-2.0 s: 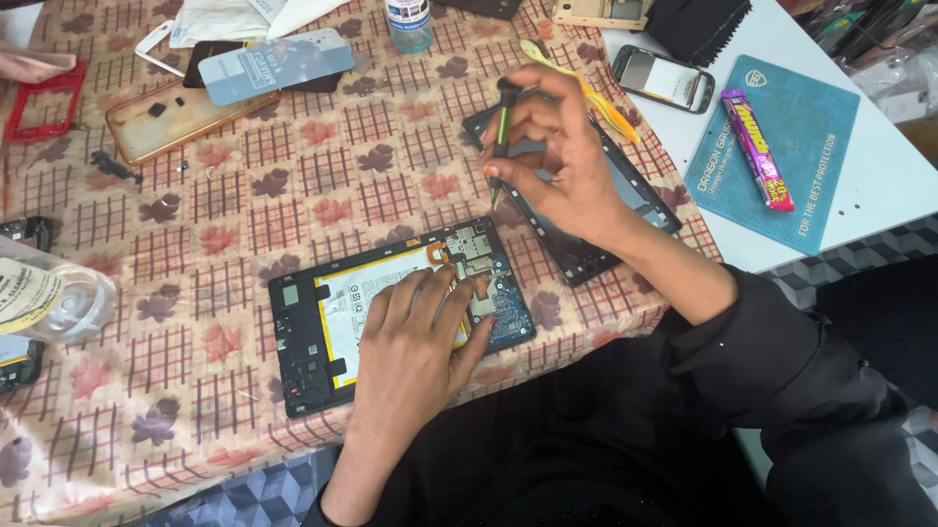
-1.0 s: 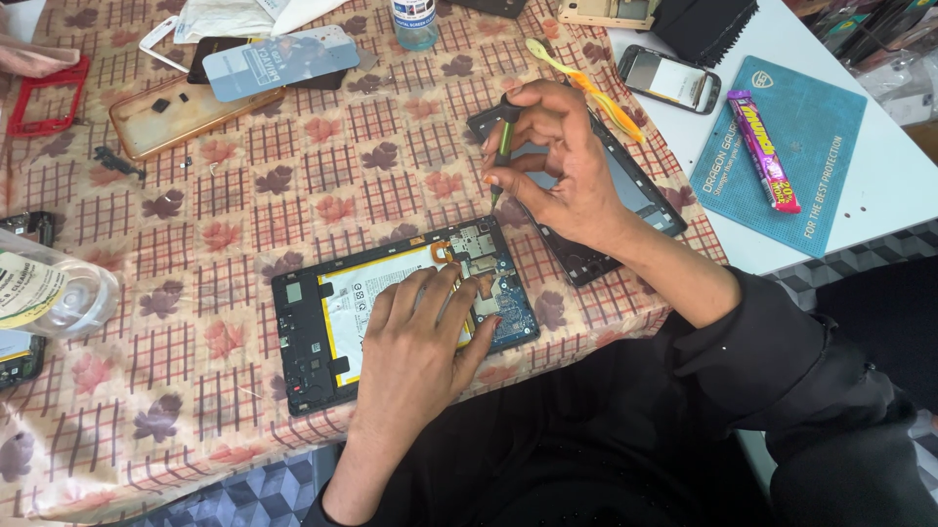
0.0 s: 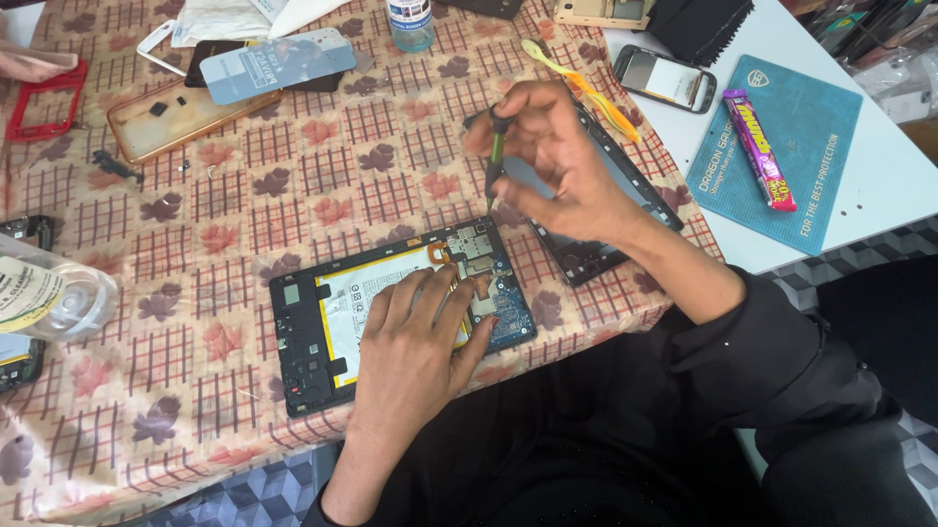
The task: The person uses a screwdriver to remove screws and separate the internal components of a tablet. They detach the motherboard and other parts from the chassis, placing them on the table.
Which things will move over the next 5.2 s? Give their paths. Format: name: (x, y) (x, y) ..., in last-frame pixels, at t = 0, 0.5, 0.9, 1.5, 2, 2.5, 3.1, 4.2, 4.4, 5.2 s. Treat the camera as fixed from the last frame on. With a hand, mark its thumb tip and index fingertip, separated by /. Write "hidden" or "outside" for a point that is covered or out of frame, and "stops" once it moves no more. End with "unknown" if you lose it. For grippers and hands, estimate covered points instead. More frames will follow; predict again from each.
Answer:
black and green screwdriver: (495, 154) (525, 120) (539, 111) (537, 103) (479, 159) (477, 171) (475, 186) stops
right hand: (500, 186)/(506, 120) (518, 148)/(544, 75) (522, 134)/(527, 90) (502, 143)/(506, 136) (466, 205)/(501, 91) (465, 217)/(488, 119) (465, 211)/(471, 144) (484, 203)/(484, 139) (481, 202)/(482, 138) (474, 206)/(484, 144)

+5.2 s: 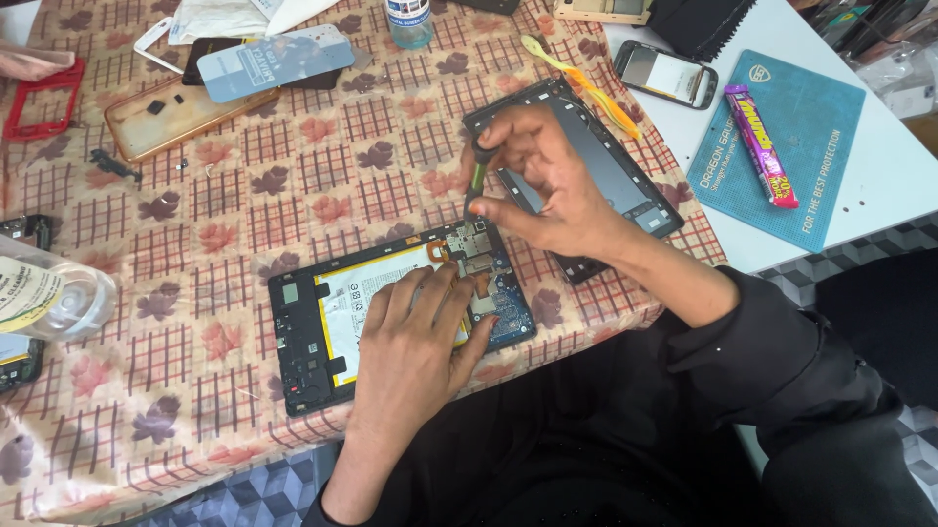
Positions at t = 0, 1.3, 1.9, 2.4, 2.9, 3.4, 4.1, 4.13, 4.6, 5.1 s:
black and green screwdriver: (476, 181) (535, 88) (532, 98) (477, 171) (474, 170) (463, 157) (451, 169) (451, 169) (452, 169) (453, 180)
left hand: (490, 321)/(469, 281) (491, 318)/(472, 281) (490, 319)/(471, 283) (505, 337)/(473, 284) stops
right hand: (474, 205)/(484, 142) (526, 117)/(534, 96) (512, 133)/(518, 105) (471, 202)/(474, 127) (464, 203)/(475, 124) (446, 192)/(459, 108) (450, 194)/(450, 127) (451, 195)/(451, 128) (457, 192)/(450, 127) (458, 200)/(451, 140)

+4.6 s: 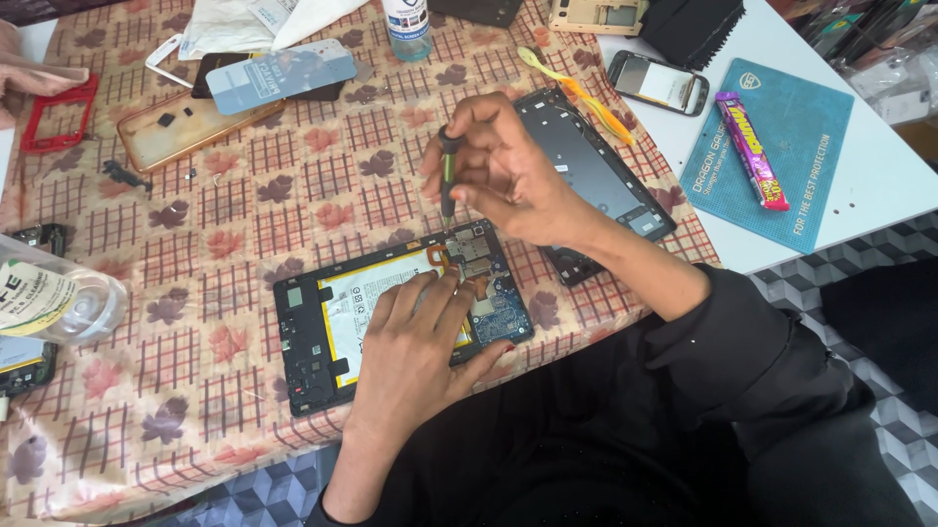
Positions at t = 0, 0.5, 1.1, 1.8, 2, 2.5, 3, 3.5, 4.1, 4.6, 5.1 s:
black and green screwdriver: (447, 176) (448, 186) (483, 119) (523, 80) (501, 128) (465, 175) (456, 184) (451, 191) (453, 192) (451, 195) (452, 200)
left hand: (506, 343)/(464, 292) (506, 343)/(463, 291) (507, 343)/(470, 283) (505, 343)/(471, 280) (507, 360)/(454, 263) (509, 347)/(433, 247) (509, 349)/(428, 242) (512, 348)/(425, 242) (512, 348)/(427, 241) (512, 351)/(425, 242) (508, 350)/(419, 251)
right hand: (452, 198)/(444, 134) (453, 205)/(445, 147) (486, 150)/(501, 63) (509, 109)/(506, 91) (482, 174)/(472, 120) (458, 217)/(478, 124) (449, 217)/(470, 136) (443, 224)/(457, 146) (445, 223)/(463, 149) (444, 227)/(455, 154) (445, 223)/(450, 160)

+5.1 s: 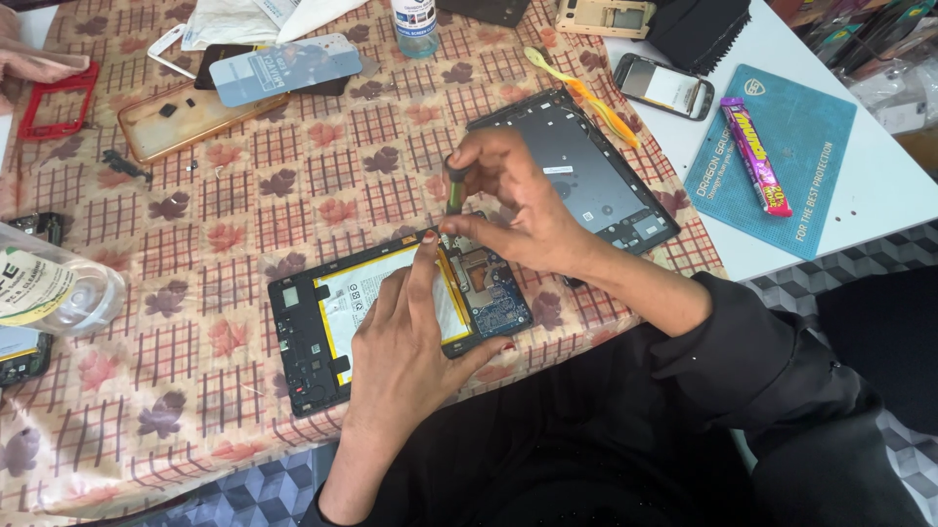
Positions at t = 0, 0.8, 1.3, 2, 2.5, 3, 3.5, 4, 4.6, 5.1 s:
black and green screwdriver: (454, 198) (452, 194) (449, 200) (478, 158) (456, 185) (455, 189) (450, 238) (435, 248) (435, 251) (434, 258)
left hand: (509, 348)/(421, 248) (506, 344)/(459, 281) (507, 344)/(447, 274) (504, 345)/(446, 274) (504, 345)/(447, 275) (504, 347)/(447, 274) (504, 346)/(448, 269) (497, 342)/(451, 277) (494, 344)/(447, 281) (492, 346)/(446, 285)
right hand: (447, 220)/(454, 157) (456, 215)/(454, 155) (458, 222)/(447, 159) (472, 186)/(498, 115) (458, 213)/(462, 136) (457, 216)/(457, 142) (452, 255)/(441, 238) (481, 247)/(440, 235) (487, 264)/(440, 235) (466, 250)/(450, 238)

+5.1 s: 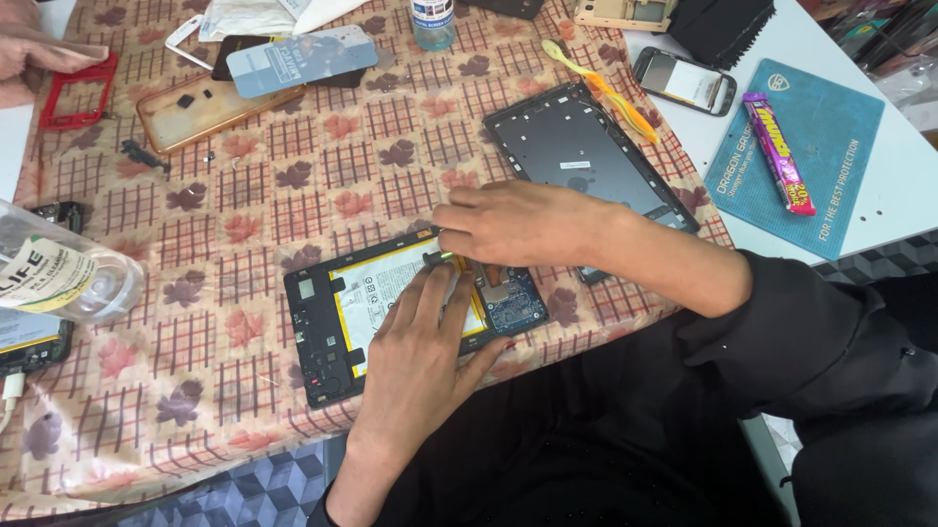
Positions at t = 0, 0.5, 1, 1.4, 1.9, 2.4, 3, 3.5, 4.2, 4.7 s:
black and green screwdriver: (448, 255) (448, 259) (444, 264) (447, 267) (450, 250) (476, 157) (466, 183) (470, 190) stops
left hand: (506, 343)/(461, 281) (506, 341)/(460, 278) (500, 343)/(471, 293) (479, 341)/(454, 309) (475, 339)/(452, 306) (483, 338)/(464, 282) (521, 333)/(460, 266) (514, 333)/(465, 271) (455, 295)/(450, 248) (457, 248)/(452, 241)
right hand: (480, 247)/(464, 234) (472, 243)/(464, 227) (467, 244)/(472, 233) (456, 256)/(468, 240) (481, 260)/(463, 233) (475, 168)/(462, 118) (466, 194)/(480, 136) (467, 203)/(479, 147) (469, 210)/(474, 145) (481, 206)/(487, 159)

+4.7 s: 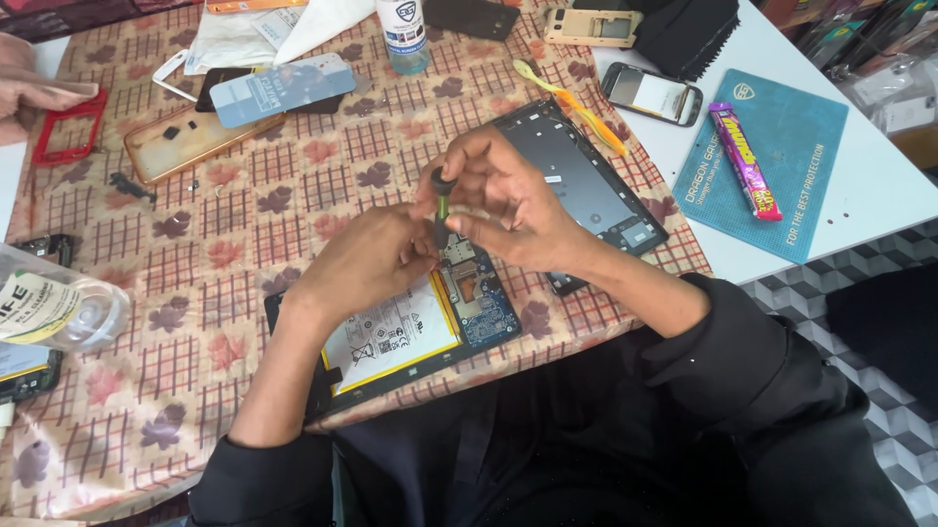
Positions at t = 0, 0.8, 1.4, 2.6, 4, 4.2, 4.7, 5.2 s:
black and green screwdriver: (441, 211) (459, 186) (474, 191) (462, 209) (470, 234) (475, 229) (479, 214) (477, 217)
small metal bracket: hidden hidden (435, 223) (442, 228) (446, 254) (448, 254) (445, 248) hidden
left hand: (431, 263)/(427, 256) (440, 258)/(432, 247) (432, 235)/(434, 209) (438, 231)/(432, 223) (448, 279)/(454, 239) (449, 278)/(454, 240) (444, 267)/(451, 242) (429, 248)/(440, 224)
right hand: (448, 222)/(449, 178) (462, 196)/(476, 150) (445, 224)/(432, 197) (461, 238)/(448, 234) (474, 246)/(470, 193) (477, 239)/(477, 190) (473, 225)/(480, 174) (473, 229)/(479, 178)

